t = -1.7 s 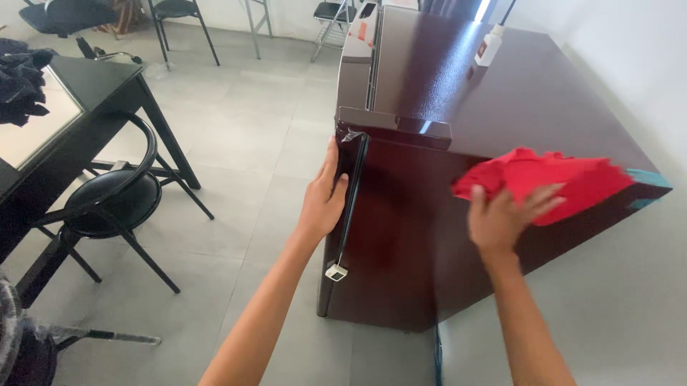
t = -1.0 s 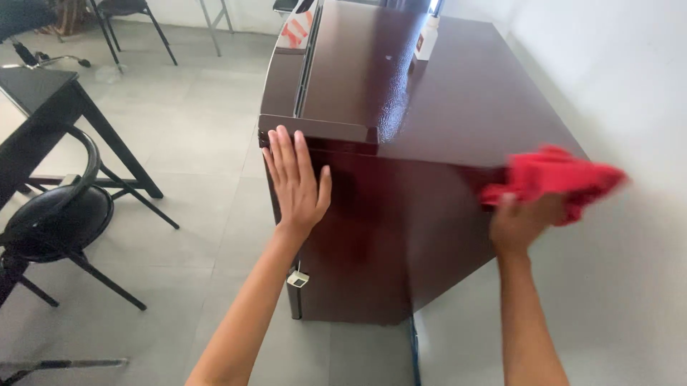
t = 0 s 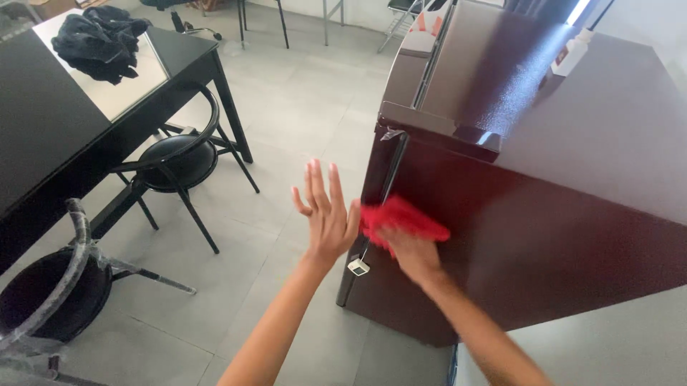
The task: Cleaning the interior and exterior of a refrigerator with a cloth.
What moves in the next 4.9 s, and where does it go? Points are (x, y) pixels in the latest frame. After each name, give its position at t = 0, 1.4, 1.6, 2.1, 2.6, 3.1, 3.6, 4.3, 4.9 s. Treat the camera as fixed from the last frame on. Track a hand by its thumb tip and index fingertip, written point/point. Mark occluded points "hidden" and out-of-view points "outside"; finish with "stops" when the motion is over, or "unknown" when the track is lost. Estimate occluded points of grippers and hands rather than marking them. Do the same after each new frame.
red cleaning cloth: (400, 223) (402, 211) (400, 213) (385, 236) (435, 171) (432, 220) (445, 274) (482, 286) (528, 279)
left hand: (355, 198)/(329, 167) (363, 170)/(343, 133) (362, 169)/(348, 132) (343, 174)/(346, 142) (347, 179)/(349, 146) (367, 188)/(352, 155) (428, 214)/(412, 182) (422, 200)/(406, 171) (422, 199)/(404, 171)
right hand: (396, 245)/(377, 226) (383, 235)/(373, 214) (386, 233)/(372, 209) (382, 251)/(370, 221) (419, 189)/(425, 155) (437, 236)/(428, 208) (446, 287)/(440, 268) (474, 292)/(480, 281) (499, 283)/(517, 269)

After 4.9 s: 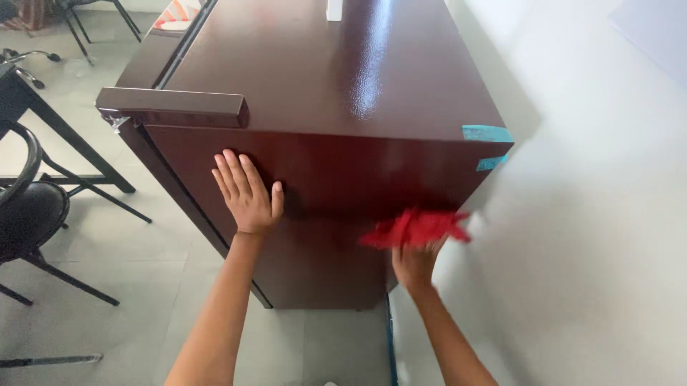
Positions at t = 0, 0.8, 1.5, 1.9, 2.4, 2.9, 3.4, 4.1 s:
red cleaning cloth: (418, 229) (273, 241) (261, 235) (272, 149) (312, 190) (335, 197) (315, 213) (352, 206)
left hand: (276, 181)/(242, 155) (211, 255)/(179, 227) (206, 243)/(178, 221) (239, 208)/(213, 190) (249, 190)/(226, 170) (252, 188)/(230, 169) (258, 185)/(237, 167) (260, 179)/(240, 161)
right hand: (393, 241)/(408, 222) (281, 262)/(268, 242) (259, 247)/(241, 233) (261, 171)/(248, 148) (299, 205)/(307, 185) (329, 210)/(324, 189) (314, 227)/(302, 212) (355, 223)/(343, 207)

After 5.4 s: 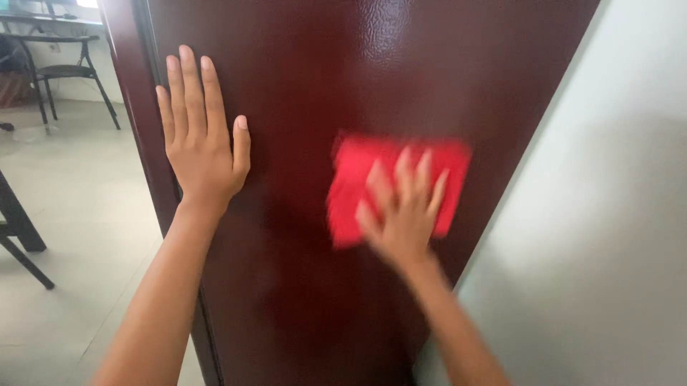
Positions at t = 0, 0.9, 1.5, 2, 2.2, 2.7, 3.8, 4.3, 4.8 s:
red cleaning cloth: (397, 189) (476, 185) (291, 201) (249, 150) (242, 232) (258, 282) (251, 344) (270, 219) (262, 355)
left hand: (235, 116)/(203, 62) (237, 110)/(201, 54) (212, 103)/(164, 35) (68, 228)/outside (90, 265)/(19, 219) (121, 291)/(75, 246) (144, 314)/(113, 276) (147, 304)/(123, 268) (165, 342)/(152, 303)
right hand: (359, 202)/(378, 164) (455, 174)/(500, 156) (262, 236)/(236, 199) (205, 186)/(177, 128) (206, 262)/(173, 225) (224, 315)/(211, 276) (239, 362)/(211, 337) (218, 247)/(227, 204) (263, 365)/(228, 364)

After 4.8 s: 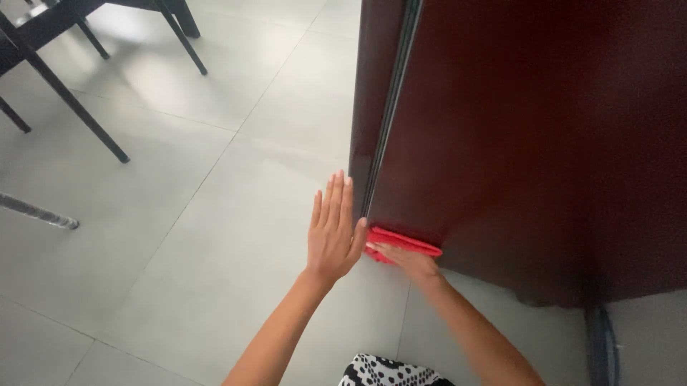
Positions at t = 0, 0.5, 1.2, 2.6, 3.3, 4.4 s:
red cleaning cloth: (400, 244) (610, 75) (590, 172) (630, 239) (486, 250) (441, 263)
left hand: (360, 218)/(346, 180) (459, 159)/(445, 105) (523, 103)/(522, 36) (518, 91)/(510, 25) (516, 90)/(507, 25) (415, 202)/(398, 168)
right hand: (400, 253)/(370, 247) (544, 119)/(554, 55) (548, 198)/(531, 165) (588, 244)/(608, 234) (461, 262)/(459, 237) (435, 280)/(411, 260)

